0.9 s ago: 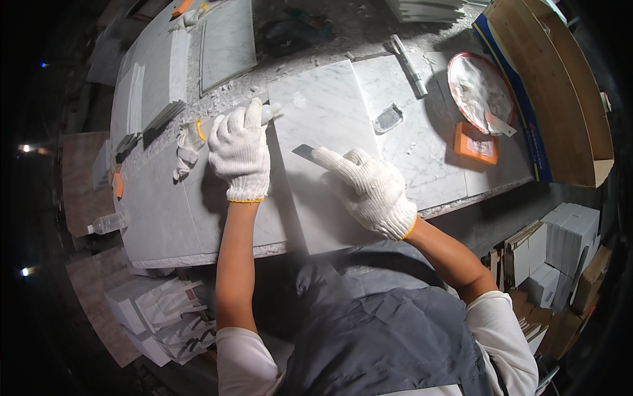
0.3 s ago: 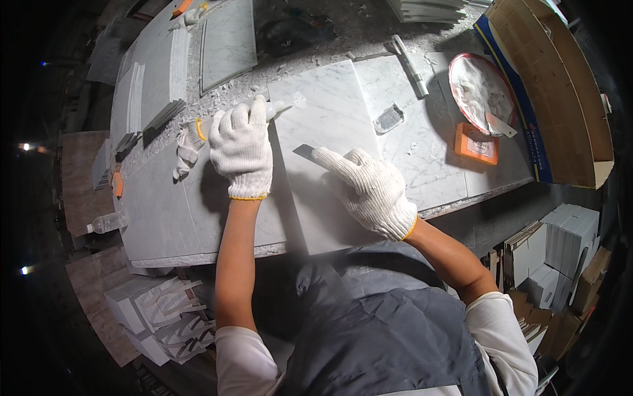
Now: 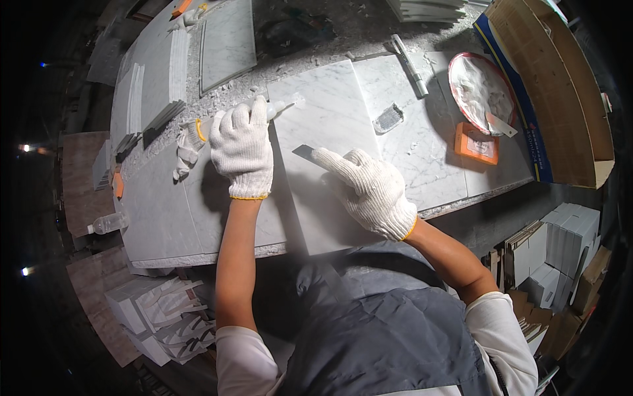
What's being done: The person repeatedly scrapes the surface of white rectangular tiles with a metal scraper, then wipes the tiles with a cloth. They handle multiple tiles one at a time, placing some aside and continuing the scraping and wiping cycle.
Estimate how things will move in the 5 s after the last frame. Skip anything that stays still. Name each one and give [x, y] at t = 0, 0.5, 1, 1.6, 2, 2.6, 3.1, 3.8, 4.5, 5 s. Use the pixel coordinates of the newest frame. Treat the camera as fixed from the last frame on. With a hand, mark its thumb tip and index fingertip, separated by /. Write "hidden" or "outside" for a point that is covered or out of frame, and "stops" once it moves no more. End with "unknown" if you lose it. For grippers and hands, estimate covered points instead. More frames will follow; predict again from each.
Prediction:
small translucent glue bottle: [271, 110] [271, 109] [272, 109] [262, 114] [197, 155] [219, 155] stops
flat metal scraper blade: [308, 153] [307, 153] [307, 153] [309, 152] [376, 153] [324, 178] [333, 179] [415, 150] [356, 90] [306, 88]
left hand: [253, 116]/[258, 97] [255, 116]/[258, 96] [255, 116]/[259, 95] [262, 125]/[251, 102] [211, 146]/[201, 146] [226, 170]/[201, 168] [315, 136]/[275, 96] [343, 171]/[337, 126] [311, 153]/[281, 120] [339, 210]/[315, 180]
right hand: [328, 183]/[315, 153] [328, 184]/[315, 152] [319, 187]/[321, 155] [324, 185]/[322, 152] [390, 184]/[385, 149] [355, 201]/[339, 168] [361, 204]/[351, 172] [405, 186]/[424, 132] [375, 112]/[373, 97] [335, 101]/[323, 82]

